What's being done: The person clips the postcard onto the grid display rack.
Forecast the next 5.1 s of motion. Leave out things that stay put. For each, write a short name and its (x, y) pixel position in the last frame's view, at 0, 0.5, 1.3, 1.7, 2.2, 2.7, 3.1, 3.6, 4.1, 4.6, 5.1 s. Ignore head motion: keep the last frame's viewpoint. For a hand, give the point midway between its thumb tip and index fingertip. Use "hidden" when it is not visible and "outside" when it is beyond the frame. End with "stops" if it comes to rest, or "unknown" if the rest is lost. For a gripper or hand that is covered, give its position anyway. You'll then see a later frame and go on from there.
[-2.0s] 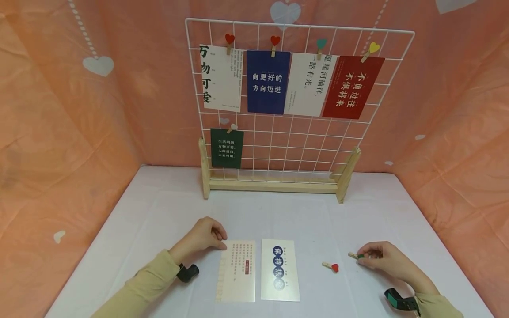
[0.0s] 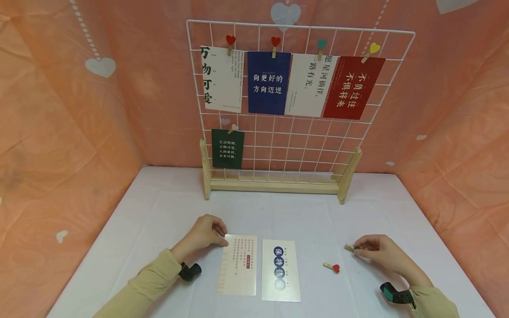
cream postcard with red text: (237, 264) (239, 259) (242, 242) (239, 233) (234, 224) (237, 200) (242, 187) (245, 179) (253, 171) (260, 165) (261, 158)
green heart wooden clip: (353, 248) (352, 243) (342, 230) (334, 220) (327, 210) (317, 195) (310, 183) (302, 171) (297, 162) (290, 152) (283, 139)
left hand: (224, 240) (222, 236) (221, 223) (219, 214) (217, 205) (220, 184) (225, 172) (228, 162) (235, 155) (243, 147) (245, 142)
right hand: (351, 250) (350, 245) (340, 230) (332, 218) (325, 209) (317, 194) (309, 182) (302, 167) (297, 161) (290, 149) (284, 138)

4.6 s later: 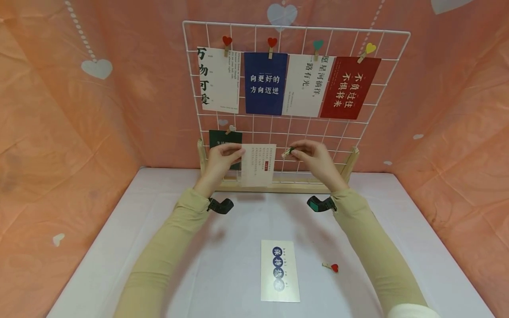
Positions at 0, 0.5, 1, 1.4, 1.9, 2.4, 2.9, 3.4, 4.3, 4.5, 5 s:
cream postcard with red text: (258, 165) (259, 158) (260, 155) (261, 153) stops
green heart wooden clip: (288, 152) (281, 140) (278, 132) (273, 132) (269, 131) stops
left hand: (241, 148) (243, 143) (244, 139) stops
right hand: (288, 150) (282, 139) (279, 130) (275, 129) (271, 127) (270, 127) (265, 127) stops

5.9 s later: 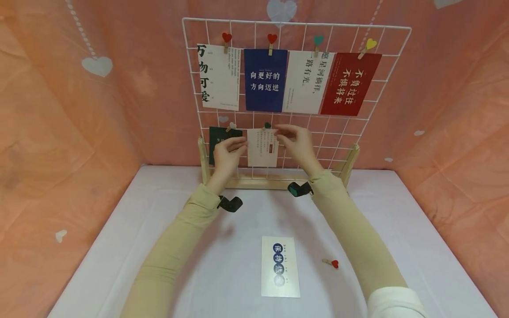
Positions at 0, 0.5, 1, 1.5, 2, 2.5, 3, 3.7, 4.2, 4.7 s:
left hand: (243, 142) (244, 168) (253, 192) (257, 210) (256, 217) (257, 226) (261, 236) (261, 240) stops
right hand: (273, 131) (288, 164) (312, 187) (328, 206) (336, 227) (333, 245) (329, 262) (328, 264) (329, 264) (329, 260)

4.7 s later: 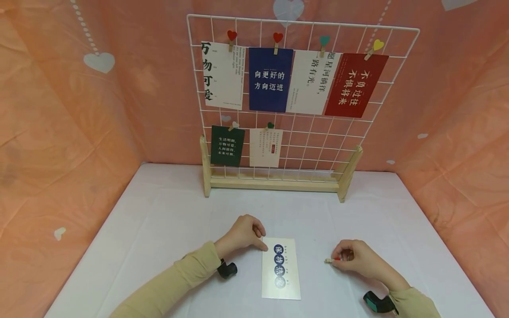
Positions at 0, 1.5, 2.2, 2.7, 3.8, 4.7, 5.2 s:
white postcard with blue circles: (281, 268) (281, 268) (278, 254) (278, 249) (280, 230) (284, 204) (284, 191)
red heart wooden clip: (333, 260) (328, 246) (330, 234) (328, 228) (326, 207) (324, 184) (319, 176)
left hand: (263, 243) (262, 244) (261, 232) (261, 229) (264, 211) (270, 187) (271, 176)
right hand: (330, 262) (326, 248) (329, 234) (328, 229) (326, 206) (322, 182) (318, 174)

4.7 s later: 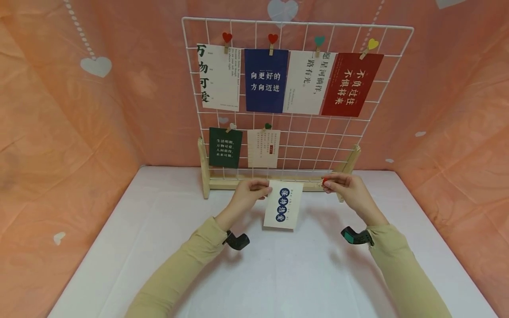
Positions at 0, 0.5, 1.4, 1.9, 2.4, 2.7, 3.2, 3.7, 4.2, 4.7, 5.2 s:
white postcard with blue circles: (283, 205) (282, 192) (286, 172) (291, 165) (291, 159) (292, 158) (293, 155) (295, 151) stops
red heart wooden clip: (322, 184) (317, 176) (309, 156) (308, 149) (308, 142) (308, 137) (309, 133) stops
left hand: (268, 188) (269, 176) (271, 157) (276, 150) (277, 145) (278, 144) (279, 140) (281, 136) stops
right hand: (321, 182) (316, 174) (309, 155) (309, 147) (310, 139) (311, 135) (311, 130) (310, 126) stops

